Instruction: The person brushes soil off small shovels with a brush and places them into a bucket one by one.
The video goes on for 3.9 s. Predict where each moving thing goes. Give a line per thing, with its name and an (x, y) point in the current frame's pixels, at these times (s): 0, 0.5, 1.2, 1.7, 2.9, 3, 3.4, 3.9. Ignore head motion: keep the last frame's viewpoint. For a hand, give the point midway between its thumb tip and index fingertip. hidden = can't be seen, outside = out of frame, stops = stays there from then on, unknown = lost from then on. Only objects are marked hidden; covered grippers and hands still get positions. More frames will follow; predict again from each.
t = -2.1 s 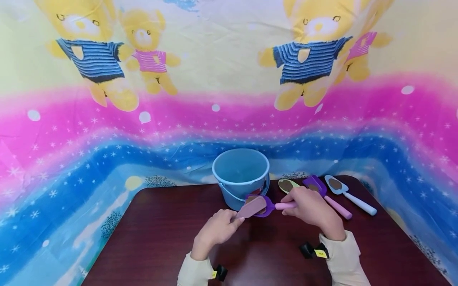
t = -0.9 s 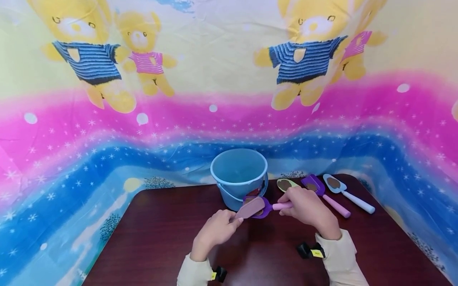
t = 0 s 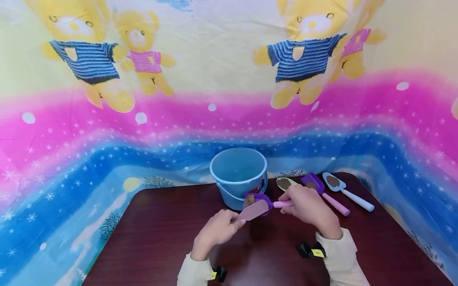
pink brush: (249, 212) (238, 210) (236, 203) (241, 207) (227, 200) (226, 198) (224, 195) (237, 197)
purple shovel with pink handle: (270, 205) (272, 204) (270, 204) (272, 204) (275, 198) (274, 199) (267, 199) (262, 201)
left hand: (245, 227) (233, 223) (233, 220) (237, 222) (225, 215) (223, 214) (224, 209) (235, 214)
right hand: (281, 209) (283, 207) (282, 208) (282, 208) (289, 205) (290, 204) (281, 202) (275, 205)

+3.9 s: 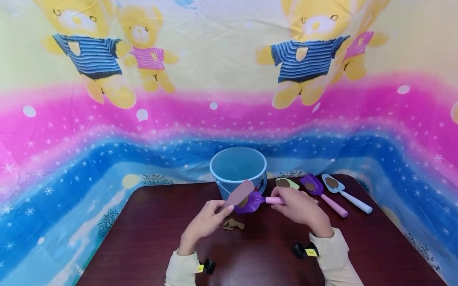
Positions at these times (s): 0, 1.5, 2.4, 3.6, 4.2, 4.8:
pink brush: (237, 196) (232, 197) (247, 199) (245, 198) (234, 195) (245, 196)
purple shovel with pink handle: (262, 200) (271, 196) (268, 196) (265, 196) (271, 192) (266, 195)
left hand: (235, 213) (229, 213) (246, 216) (243, 217) (233, 212) (243, 215)
right hand: (275, 204) (282, 201) (278, 201) (275, 202) (281, 198) (276, 201)

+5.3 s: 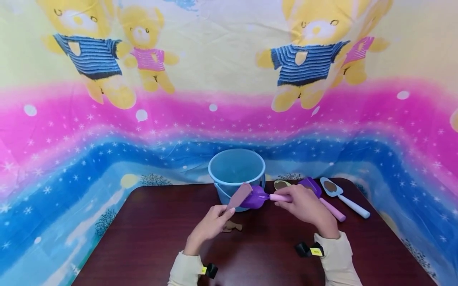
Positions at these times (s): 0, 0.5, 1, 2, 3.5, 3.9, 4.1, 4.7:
pink brush: (238, 198) (231, 198) (243, 199) (233, 196) (235, 195) (248, 202) (246, 201) (237, 199)
left hand: (236, 216) (230, 215) (242, 218) (233, 214) (233, 214) (245, 221) (245, 220) (237, 215)

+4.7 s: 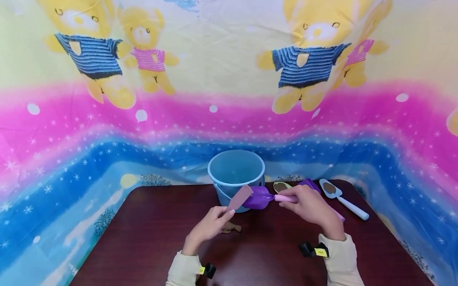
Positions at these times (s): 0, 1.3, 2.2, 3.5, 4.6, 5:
purple shovel with pink handle: (270, 198) (274, 183) (251, 162) (240, 176) (240, 181) (238, 183)
left hand: (237, 216) (230, 219) stops
right hand: (281, 202) (288, 190) (258, 165) (246, 173) (244, 182) (243, 170)

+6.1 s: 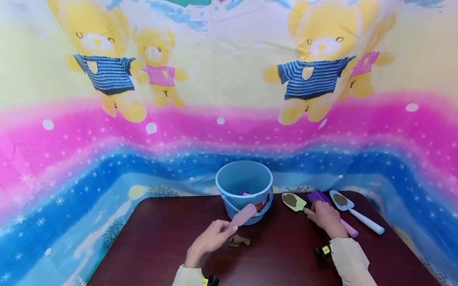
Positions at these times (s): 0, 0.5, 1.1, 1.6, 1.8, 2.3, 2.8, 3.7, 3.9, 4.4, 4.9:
pink brush: (240, 217) (240, 216) (241, 216) (242, 217) (242, 215) (250, 217) (262, 224) (256, 223) (253, 223) (245, 216) (263, 220)
green shovel with wooden handle: (302, 207) (303, 207) (301, 199) (301, 203) (297, 205) (282, 218) stops
left hand: (238, 234) (237, 234) (239, 232) (239, 233) (240, 233) (249, 234) (258, 242) (253, 239) (250, 238) (243, 233) (258, 239)
right hand: (312, 215) (311, 216) (310, 209) (310, 211) (305, 212) (297, 225) (293, 227) (294, 225) (294, 226) (298, 225) (294, 226)

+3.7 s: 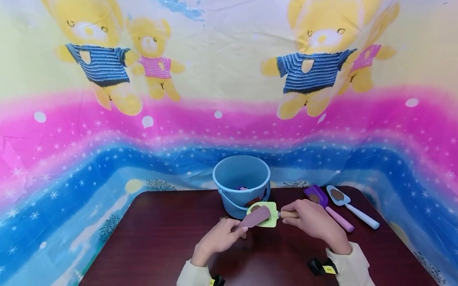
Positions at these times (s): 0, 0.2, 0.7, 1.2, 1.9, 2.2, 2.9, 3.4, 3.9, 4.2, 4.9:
pink brush: (253, 218) (250, 218) (242, 212) (260, 215) (256, 219) (254, 218) (241, 213) (256, 215) (259, 219) (253, 218) (246, 212)
left hand: (249, 234) (247, 233) (240, 228) (255, 234) (251, 235) (250, 234) (237, 229) (252, 233) (254, 237) (249, 233) (243, 229)

